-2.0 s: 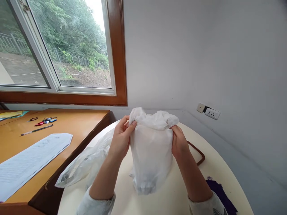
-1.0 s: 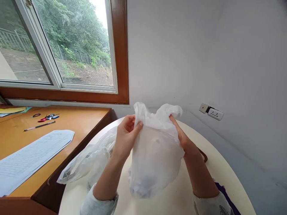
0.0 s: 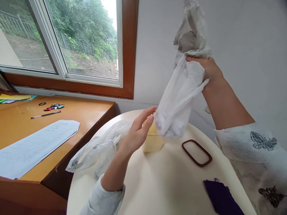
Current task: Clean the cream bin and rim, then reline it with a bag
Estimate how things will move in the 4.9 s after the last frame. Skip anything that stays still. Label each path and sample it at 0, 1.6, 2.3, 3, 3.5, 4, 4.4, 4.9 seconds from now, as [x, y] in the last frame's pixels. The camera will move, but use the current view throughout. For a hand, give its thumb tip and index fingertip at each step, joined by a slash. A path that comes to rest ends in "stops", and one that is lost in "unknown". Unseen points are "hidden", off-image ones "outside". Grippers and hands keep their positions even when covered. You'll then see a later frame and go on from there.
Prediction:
white plastic bag with crumpled paper: [183, 81] [163, 108] [165, 101] [162, 120] [161, 123] [160, 128] [167, 104] [160, 135]
small cream bin: [153, 139] [153, 139] [153, 139] [153, 139] [153, 139] [157, 151] [159, 147] [156, 149]
left hand: [154, 115]/[159, 109] [158, 127]/[156, 117] [154, 127]/[155, 122] [154, 126]/[152, 130] [156, 131]/[155, 135] [155, 139]/[147, 145] [159, 143]/[149, 148] [156, 142]/[154, 143]
right hand: [185, 59]/[187, 57] [167, 94]/[168, 94] [168, 83]/[170, 80] [161, 110]/[161, 111] unknown

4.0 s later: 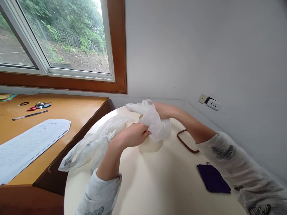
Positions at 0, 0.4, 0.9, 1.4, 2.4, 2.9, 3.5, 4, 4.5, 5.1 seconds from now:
white plastic bag with crumpled paper: [153, 121] [159, 96] [154, 127] [154, 123] [166, 108] [155, 141] [153, 150] [162, 142] [164, 139] [154, 136]
small cream bin: [150, 143] [152, 139] [152, 130] stops
left hand: [149, 132]/[142, 138] [153, 135]/[143, 141] [150, 134]/[149, 136] [145, 118]/[146, 122] [132, 109]/[132, 108] [122, 109]/[123, 106] [141, 149]/[145, 110] [145, 129]/[144, 110] [144, 125]/[152, 121] [133, 110]/[133, 112]
right hand: [151, 113]/[151, 111] [159, 85]/[158, 78] [153, 133]/[149, 130] [149, 120]/[145, 116] [189, 99]/[185, 95] [194, 149]/[183, 145] [166, 149]/[166, 139] [180, 112]/[179, 115] [171, 104]/[169, 108] [169, 116]/[169, 117]

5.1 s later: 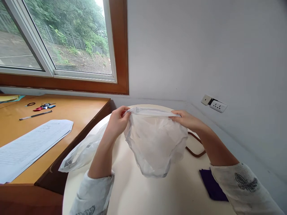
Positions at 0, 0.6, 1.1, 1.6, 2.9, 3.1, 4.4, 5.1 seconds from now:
white plastic bag with crumpled paper: [154, 139] [148, 140] [146, 143] [150, 149] [149, 155] [148, 156] [151, 167] [151, 164]
small cream bin: [151, 133] [151, 133] [151, 133] [151, 133] [151, 138] [151, 138] [157, 148] [152, 148]
left hand: [132, 112]/[133, 113] [126, 117]/[128, 115] [130, 128]/[133, 124] [154, 143]/[155, 129] [152, 147]/[131, 121] [152, 147]/[131, 124] [148, 155]/[141, 134] [138, 142]/[139, 137]
right hand: [169, 118]/[169, 119] [157, 120]/[158, 122] [160, 134]/[159, 134] [168, 122]/[163, 118] [158, 142]/[159, 123] [156, 144]/[154, 130] [159, 165]/[157, 145] [167, 153]/[162, 154]

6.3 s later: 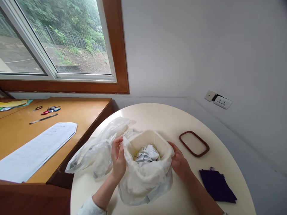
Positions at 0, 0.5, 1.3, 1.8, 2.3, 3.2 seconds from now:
white plastic bag with crumpled paper: [146, 170] [148, 169] [150, 184] [155, 193] [154, 193] [148, 187]
left hand: [123, 143]/[124, 140] [148, 183]/[152, 171] [132, 183]/[146, 180] [148, 193]/[153, 189] [148, 196]/[153, 189] [141, 139]/[143, 143]
right hand: [173, 154]/[167, 143] [177, 142]/[172, 141] [178, 173]/[171, 175] [157, 170]/[155, 174] [154, 176]/[153, 182] [153, 137]/[151, 141]

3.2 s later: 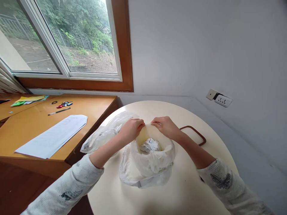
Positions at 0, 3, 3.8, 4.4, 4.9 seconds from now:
white plastic bag with crumpled paper: [147, 160] [151, 160] [153, 158] [152, 151] [153, 147]
small cream bin: [152, 148] [154, 149] [155, 148] [154, 142] [154, 140]
left hand: [143, 125]/[145, 129] [142, 168]/[143, 140] [159, 160]/[137, 136] [147, 156]/[146, 134] [143, 148]/[143, 134]
right hand: [153, 123]/[151, 127] [163, 170]/[162, 145] unknown

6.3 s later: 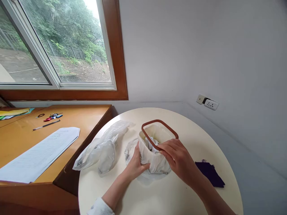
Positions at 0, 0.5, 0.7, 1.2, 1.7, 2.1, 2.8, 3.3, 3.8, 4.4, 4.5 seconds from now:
brown bin rim: [160, 135] [156, 139] stops
right hand: [163, 150]/[157, 148] [159, 155]/[153, 152] [160, 155]/[153, 152] [160, 155]/[155, 151] [144, 141]/[141, 129] [142, 143]/[139, 131] unknown

